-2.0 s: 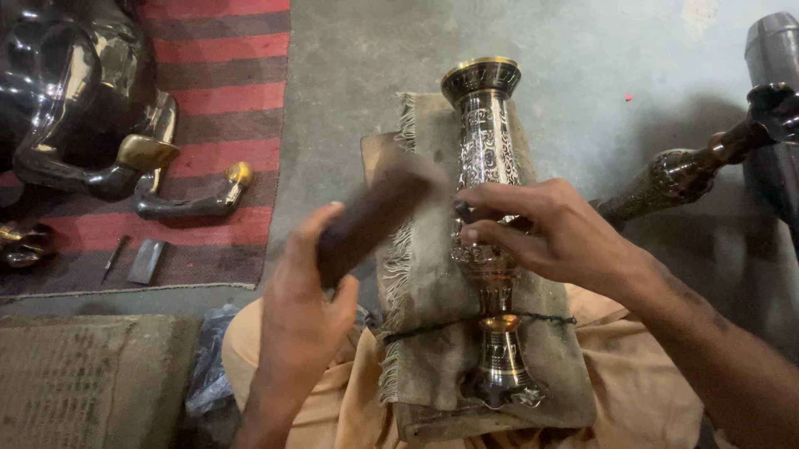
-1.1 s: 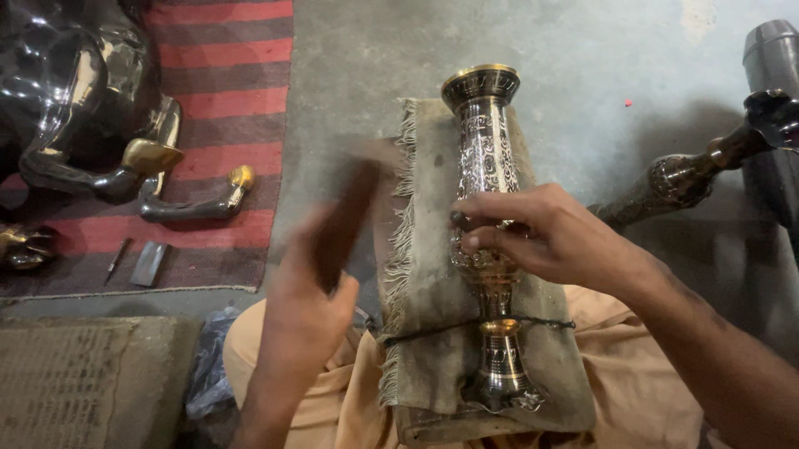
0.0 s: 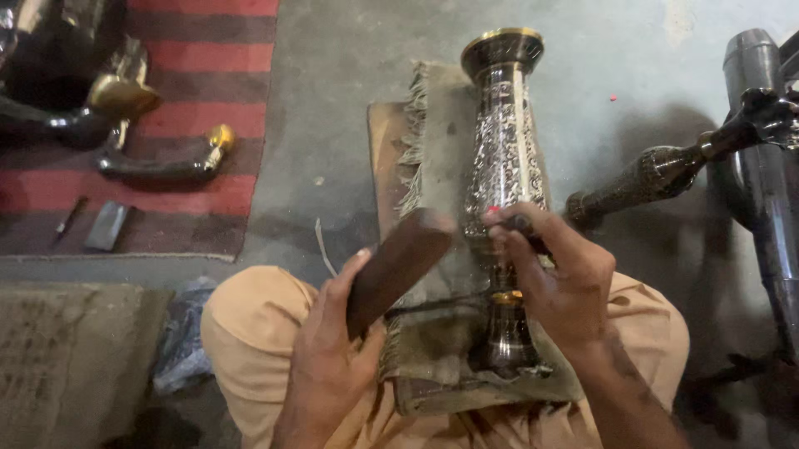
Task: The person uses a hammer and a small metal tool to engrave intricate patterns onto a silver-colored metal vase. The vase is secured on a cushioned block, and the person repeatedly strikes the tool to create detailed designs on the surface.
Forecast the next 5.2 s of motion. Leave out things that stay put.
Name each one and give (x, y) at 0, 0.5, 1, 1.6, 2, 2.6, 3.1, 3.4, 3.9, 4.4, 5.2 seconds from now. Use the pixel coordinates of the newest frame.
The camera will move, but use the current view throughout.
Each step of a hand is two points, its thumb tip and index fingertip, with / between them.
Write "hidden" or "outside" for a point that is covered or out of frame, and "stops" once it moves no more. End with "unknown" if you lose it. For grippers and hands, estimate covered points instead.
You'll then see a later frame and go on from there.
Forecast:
dark wooden mallet stick: (381, 284) (376, 271) (358, 271) (356, 256) (381, 240) (384, 231) (400, 214) (362, 224) (403, 215) (421, 198) (415, 191)
small metal engraving chisel: (512, 224) (526, 248) hidden hidden hidden hidden hidden hidden hidden hidden hidden
left hand: (378, 324)/(358, 253) (348, 302)/(345, 234) (336, 273)/(359, 227) (329, 264)/(360, 214) (347, 266)/(353, 197) (350, 259)/(374, 181) (370, 229)/(401, 160) (352, 219)/(389, 176) (364, 218)/(388, 166) (372, 227)/(397, 159) (366, 193)/(417, 142)
right hand: (502, 231)/(501, 206) (501, 232)/(509, 218) (496, 234)/(495, 220) (498, 231)/(499, 212) (501, 223)/(506, 202) (509, 218)/(521, 199) (513, 215)/(521, 205) (509, 220)/(515, 203) (511, 218)/(520, 209) (522, 206)/(530, 186) (536, 211)/(546, 199)

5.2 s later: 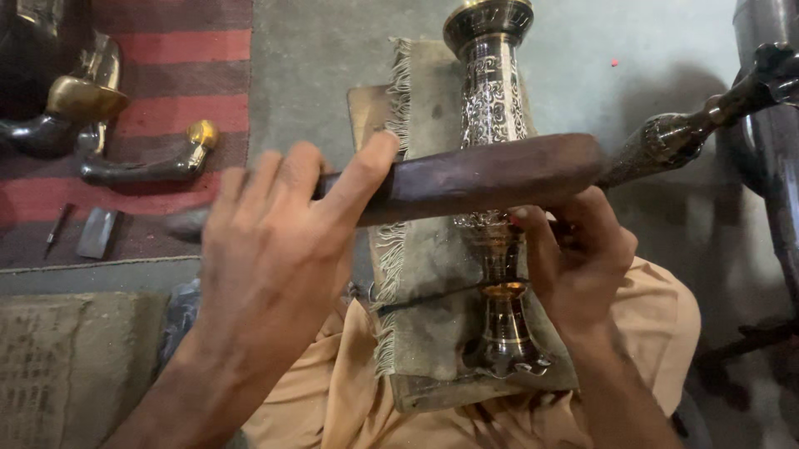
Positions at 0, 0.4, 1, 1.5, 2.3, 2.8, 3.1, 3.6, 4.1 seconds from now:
dark wooden mallet stick: (387, 191) (349, 184) (362, 185) (397, 172) (430, 156) (417, 158) (413, 148) (467, 156) (401, 151)
left hand: (335, 196)/(383, 138) (354, 172)/(412, 117) (363, 174)/(398, 125) (370, 175)/(414, 109) (377, 142)/(423, 84) (384, 150)/(428, 86) (417, 141)/(478, 86) (426, 145)/(473, 85) (410, 145)/(468, 92)
right hand: (526, 201)/(537, 187) (521, 200)/(535, 183) (520, 207)/(529, 179) (525, 204)/(534, 188) (532, 197)/(535, 182) (547, 202)/(559, 190) (549, 201)/(560, 183) (543, 202)/(558, 188) (551, 208)/(551, 187)

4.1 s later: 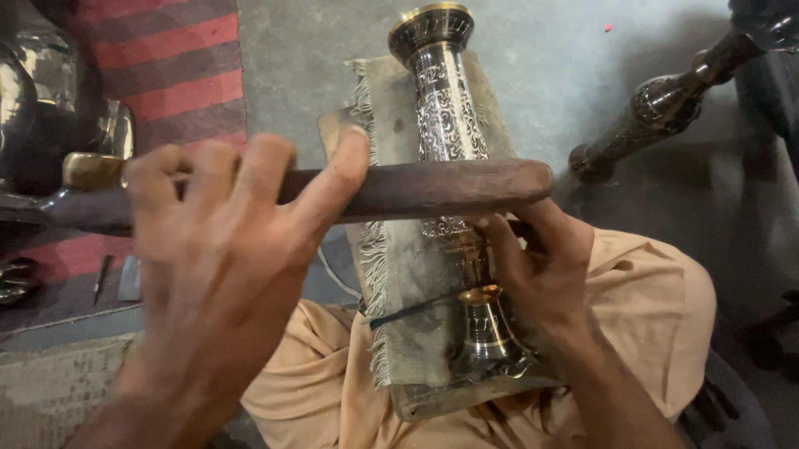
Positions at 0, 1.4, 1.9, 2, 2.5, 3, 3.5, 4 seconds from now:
dark wooden mallet stick: (300, 197) (378, 195) (353, 183) (405, 182) (347, 196) (372, 175) (416, 167) (326, 189)
left hand: (315, 187)/(347, 135) (335, 239)/(370, 151) (340, 172)/(408, 112) (363, 190)/(423, 110) (351, 189)/(409, 132) (359, 172)/(427, 105) (375, 184)/(438, 87) (307, 197)/(366, 128)
right hand: (491, 215)/(487, 194) (507, 210)/(513, 196) (506, 209)/(516, 186) (502, 212)/(511, 192) (505, 214)/(510, 196) (517, 214)/(509, 206) (519, 205)/(521, 183) (551, 182)/(550, 169)

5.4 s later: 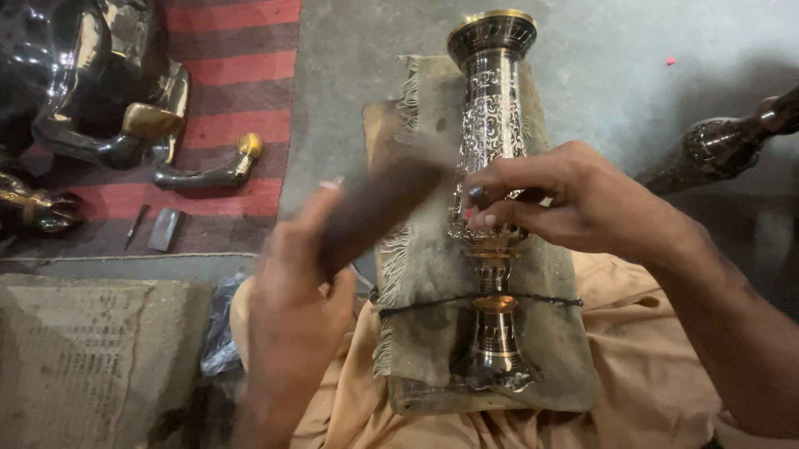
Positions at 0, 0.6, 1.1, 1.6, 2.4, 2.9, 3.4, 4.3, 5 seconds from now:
dark wooden mallet stick: (350, 231) (336, 207) (354, 209) (354, 201) (349, 216) (394, 223) (370, 222) (379, 193) (383, 212)
small metal engraving chisel: (476, 200) (477, 186) (477, 190) (480, 191) (496, 189) (501, 186) (507, 184) (506, 192) hidden
left hand: (344, 261)/(323, 184) (344, 257)/(307, 175) (337, 251)/(329, 170) (343, 240)/(327, 169) (363, 256)/(344, 192) (365, 251)/(361, 182) (361, 263)/(349, 195) (365, 233)/(364, 157) (352, 228)/(377, 163)
right hand: (494, 215)/(463, 195) (489, 210)/(473, 180) (489, 212)/(476, 191) (492, 213)/(475, 189) (503, 218)/(486, 194) (514, 226)/(501, 212) (511, 211)/(495, 182) (512, 211)/(499, 188) (511, 208)/(505, 206)

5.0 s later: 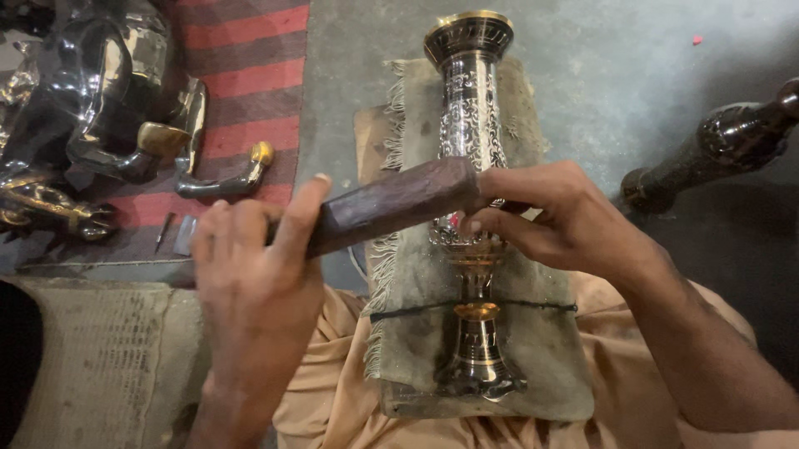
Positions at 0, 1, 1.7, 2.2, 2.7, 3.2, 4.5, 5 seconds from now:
dark wooden mallet stick: (331, 227) (334, 232) (325, 224) (335, 222) (327, 202) (342, 218) (359, 221) (350, 190)
small metal engraving chisel: hidden (485, 229) (488, 209) (487, 208) (487, 207) hidden hidden (508, 205)
left hand: (307, 242)/(314, 182) (333, 248)/(336, 189) (339, 254)/(320, 181) (328, 237)/(340, 162) (339, 233)/(344, 153) (340, 236)/(349, 165) (372, 206)/(392, 134) (366, 238)/(363, 139)
right hand: (474, 216)/(467, 214) (496, 239)/(475, 229) (497, 223)/(481, 201) (498, 224)/(485, 207) (496, 220)/(482, 204) (498, 222)/(481, 212) (519, 221)/(500, 216) (510, 216)/(501, 203)

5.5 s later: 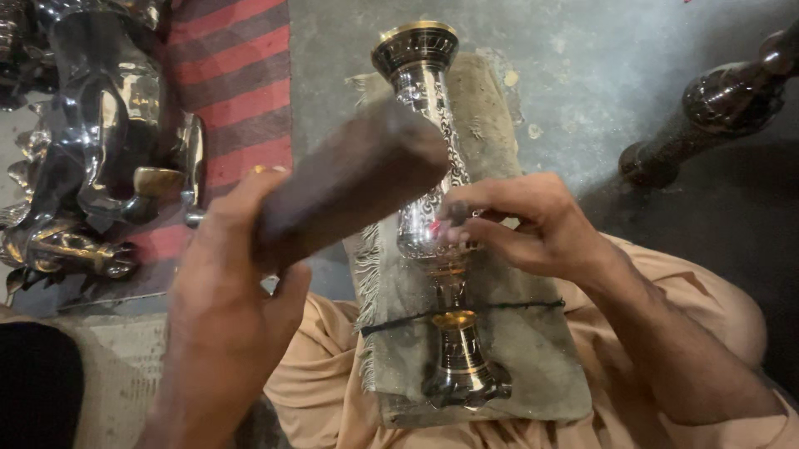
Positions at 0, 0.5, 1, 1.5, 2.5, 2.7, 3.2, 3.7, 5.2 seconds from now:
dark wooden mallet stick: (306, 215) (301, 235) (306, 226) (290, 224) (327, 319) (327, 319) (327, 319) (313, 297) (266, 285)
small metal engraving chisel: (454, 215) (462, 214) (469, 213) (477, 212) (525, 200) (541, 238) (408, 257) (357, 254) hidden
left hand: (298, 255)/(287, 181) (297, 252)/(296, 183) (297, 235)/(306, 175) (272, 241)/(284, 182) (521, 399)/(513, 385) (474, 424)/(481, 418) (363, 346)/(347, 324) (300, 349)/(281, 296) (236, 305)/(197, 265)
right hand: (461, 227)/(450, 215) (462, 226)/(453, 226) (466, 227)/(455, 228) (480, 218)/(463, 213) (521, 192)/(524, 186) (539, 229)/(539, 208) (397, 270)/(392, 244) (360, 260)/(346, 241) (372, 260)/(358, 239)

